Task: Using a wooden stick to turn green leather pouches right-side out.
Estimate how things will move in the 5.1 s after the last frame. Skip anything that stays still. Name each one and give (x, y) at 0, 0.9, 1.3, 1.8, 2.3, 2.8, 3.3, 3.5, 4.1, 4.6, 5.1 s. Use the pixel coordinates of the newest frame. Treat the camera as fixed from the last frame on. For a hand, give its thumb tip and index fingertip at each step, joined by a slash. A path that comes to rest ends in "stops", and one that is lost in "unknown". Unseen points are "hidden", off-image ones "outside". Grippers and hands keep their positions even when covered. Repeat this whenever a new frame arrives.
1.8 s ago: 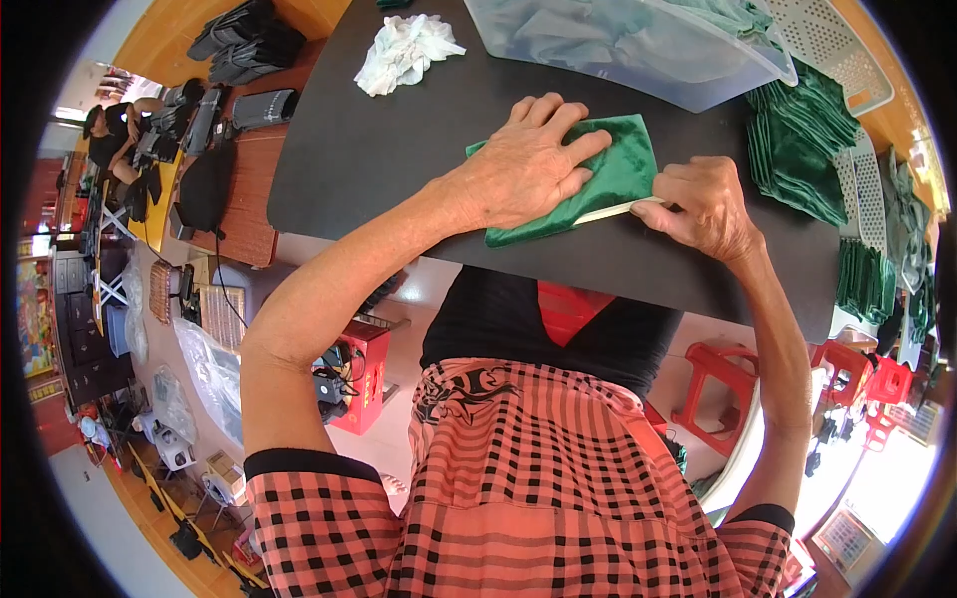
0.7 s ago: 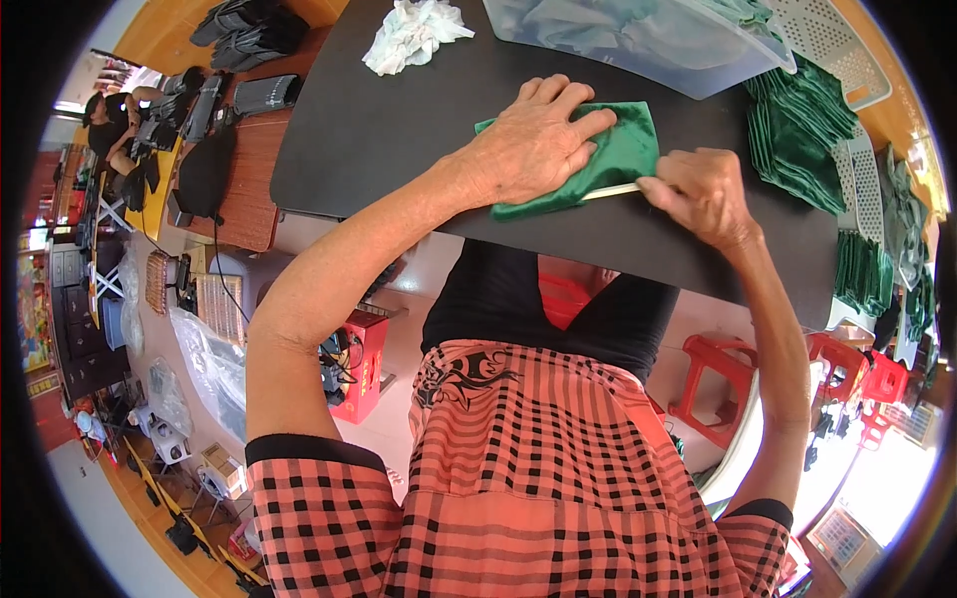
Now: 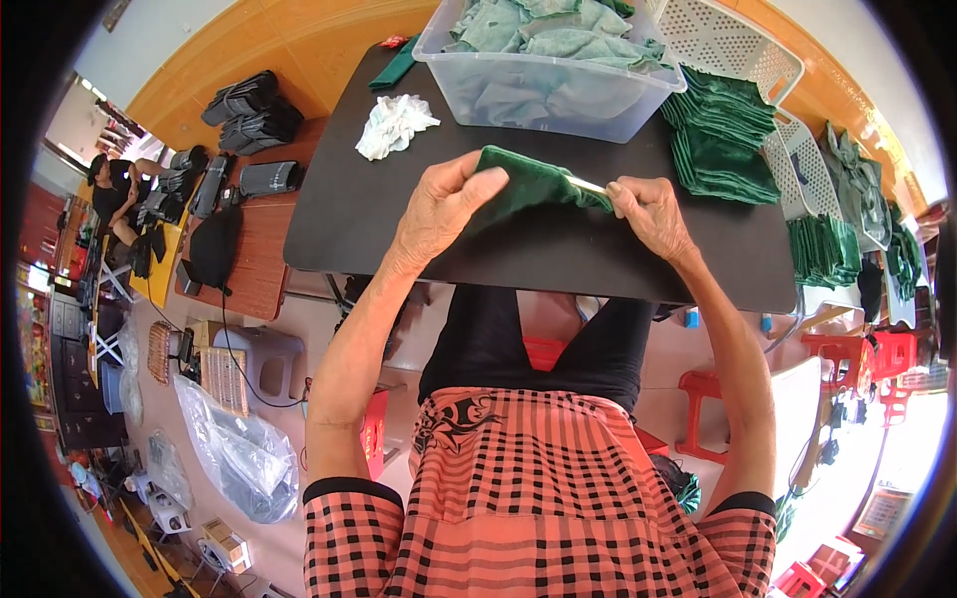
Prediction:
dark green shiny pouch: (523, 184) (545, 149) (506, 149) (425, 139) (557, 161) (604, 181) (581, 210) (641, 190) (714, 167) (725, 169) (732, 166)
thin wooden stick: (577, 182) (610, 159) (574, 152) (554, 201) stops
left hand: (501, 167)/(509, 177) (370, 125)/(515, 151) (450, 130)/(467, 125) (372, 82)/(408, 76) (520, 149)/(549, 153) (544, 171)/(554, 162) (544, 170)/(549, 176) (615, 161)/(616, 149) (710, 152)/(711, 125) (705, 217)/(708, 169) (634, 373)/(633, 352)
right hand: (607, 188)/(626, 211) (615, 175)/(634, 206) (603, 177)/(624, 202) (601, 203)/(613, 189) (602, 98)/(595, 103) (684, 171)/(676, 176) (658, 209)/(657, 178) (716, 194)/(717, 165) (753, 179)/(756, 165) (776, 177)/(764, 175) (525, 147)/(517, 143)

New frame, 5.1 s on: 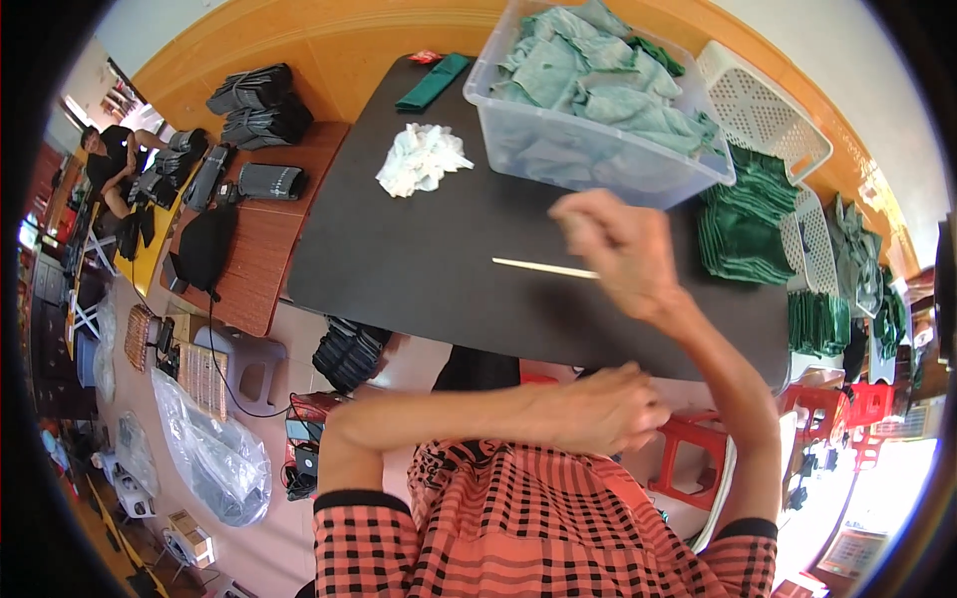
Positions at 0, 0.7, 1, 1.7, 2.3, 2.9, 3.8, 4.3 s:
green pouch with pale lining: hidden hidden hidden (568, 79) (637, 37) (622, 197) (521, 275) (543, 282)
left hand: (638, 444)/(639, 424) (456, 309)/(471, 289) (414, 155)/(406, 125) (440, 163)/(433, 131) (526, 122)/(534, 90) (556, 213)/(569, 205) (517, 282)/(514, 283) (542, 266)/(542, 270)
right hand: (572, 220)/(564, 213) (409, 169)/(431, 157) (453, 215)/(480, 205) (556, 37)/(564, 61) (691, 13)/(676, 7) (694, 131)/(666, 136) (578, 282)/(570, 278) (554, 277)/(554, 282)

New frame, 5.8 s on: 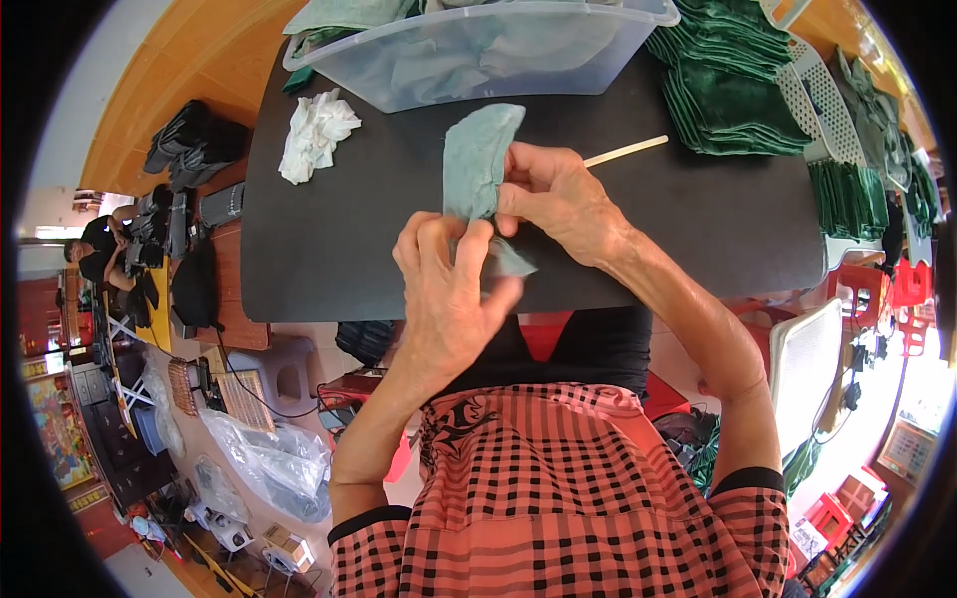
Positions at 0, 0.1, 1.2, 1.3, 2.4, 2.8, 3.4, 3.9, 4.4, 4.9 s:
green pouch with pale lining: (478, 187) (472, 189) (526, 241) (520, 242) (515, 214) (487, 188) (474, 198) (477, 203) (472, 209) (506, 218)
left hand: (493, 268)/(486, 226) (484, 271)/(489, 235) (501, 269)/(481, 228) (473, 245)/(432, 201) (515, 277)/(493, 211) (455, 199)/(455, 173) (446, 206)/(450, 177) (457, 207)/(464, 179) (452, 215)/(459, 203) (475, 214)/(500, 191)
right hand: (487, 197)/(490, 197) (487, 199)/(495, 198) (489, 187)/(490, 162) (490, 191)/(492, 166) (507, 165)/(518, 137) (479, 196)/(485, 174) (491, 208)/(461, 184) (493, 210)/(472, 190) (484, 218)/(466, 201) (535, 183)/(508, 204)

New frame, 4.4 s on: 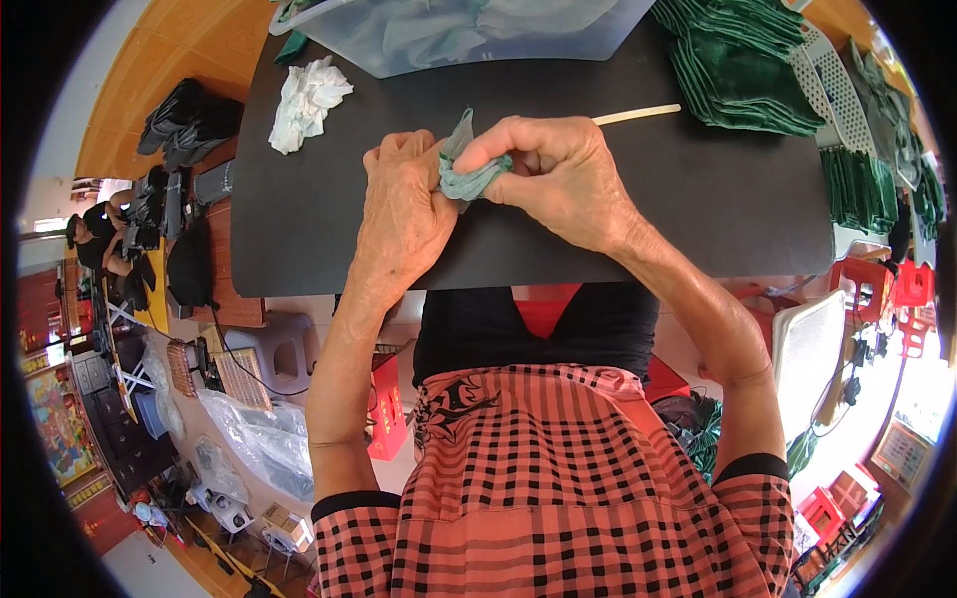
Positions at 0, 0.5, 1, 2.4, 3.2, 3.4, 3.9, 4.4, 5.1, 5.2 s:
green pouch with pale lining: (470, 173) (505, 182) (469, 174) (462, 175) (495, 172) (482, 167) (551, 122) (499, 135) (518, 144) (524, 146)
left hand: (449, 181)/(456, 168) (473, 179)/(500, 155) (465, 179)/(475, 151) (423, 175)/(440, 158) (450, 170)/(480, 132) (457, 164)/(476, 143) (347, 133)/(409, 144) (462, 113)/(456, 139) (516, 159)/(505, 148) (506, 135)/(490, 116)
right hand: (482, 182)/(463, 164) (537, 140)/(508, 164) (486, 165)/(480, 145) (496, 164)/(473, 135) (534, 137)/(487, 139) (509, 174)/(487, 134) (602, 96)/(562, 73) (589, 128)/(564, 117) (539, 155)/(541, 135) (537, 180)/(541, 149)

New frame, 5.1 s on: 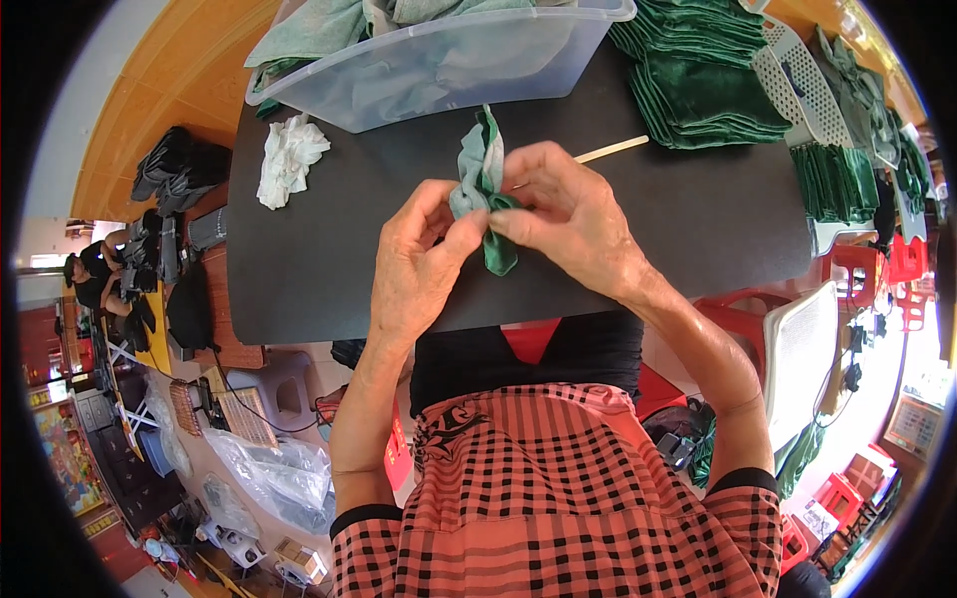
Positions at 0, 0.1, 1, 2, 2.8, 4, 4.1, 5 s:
green pouch with pale lining: (483, 194) (489, 195) (471, 192) (503, 204) (508, 171) (525, 179) (521, 173) (538, 178)
left hand: (481, 210)/(473, 198) (470, 189)/(456, 169) (410, 132)/(435, 134) (484, 215)/(485, 195) (499, 238)/(522, 223) (566, 228)/(553, 219) (556, 227)/(543, 219) (583, 254)/(567, 233)
right hand: (502, 203)/(505, 183) (504, 227)/(505, 196) (537, 270)/(539, 276) (533, 220)/(535, 197) (523, 189)/(520, 171) (547, 156)/(551, 139) (550, 162)/(542, 139) (554, 158)/(537, 142)

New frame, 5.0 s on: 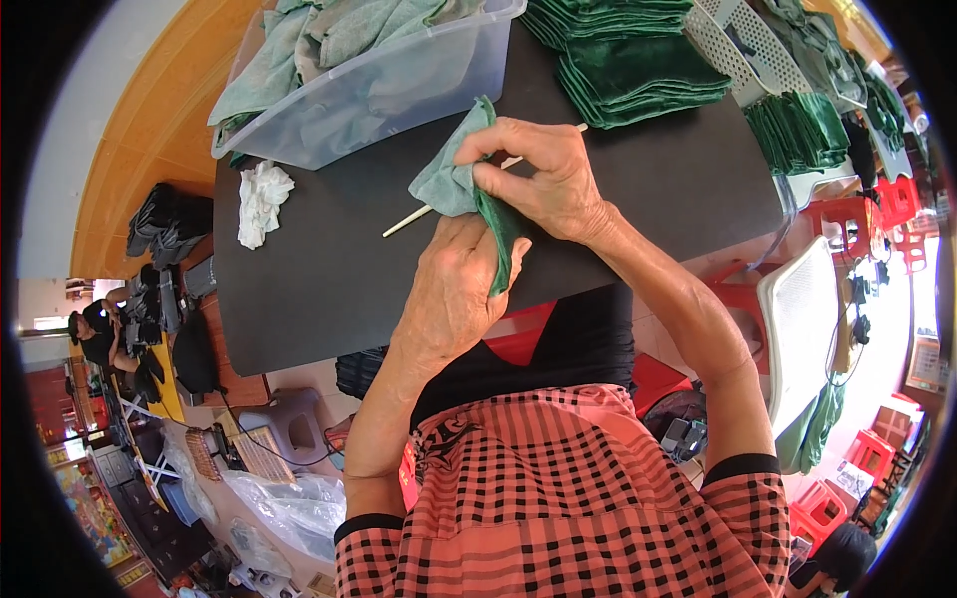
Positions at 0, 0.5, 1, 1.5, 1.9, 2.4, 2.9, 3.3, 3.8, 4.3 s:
green pouch with pale lining: (471, 182) (461, 180) (463, 166) (457, 172) (458, 176) (460, 168) (451, 177) (468, 179) stops
left hand: (527, 247)/(510, 230) (423, 154)/(473, 158) (451, 174)/(462, 157) (478, 171)/(480, 150) (493, 200)/(491, 183) (463, 183)/(479, 165) (479, 189)/(479, 165) (505, 215)/(500, 216) (455, 178)/(461, 159) (447, 161)/(463, 164)
right hand: (484, 161)/(463, 150) (478, 160)/(470, 145) (489, 155)/(495, 146) (484, 164)/(494, 149) (483, 159)/(481, 143) (486, 160)/(484, 129) (488, 171)/(474, 151) (481, 145)/(468, 124) (491, 162)/(493, 148) (489, 166)/(481, 146)

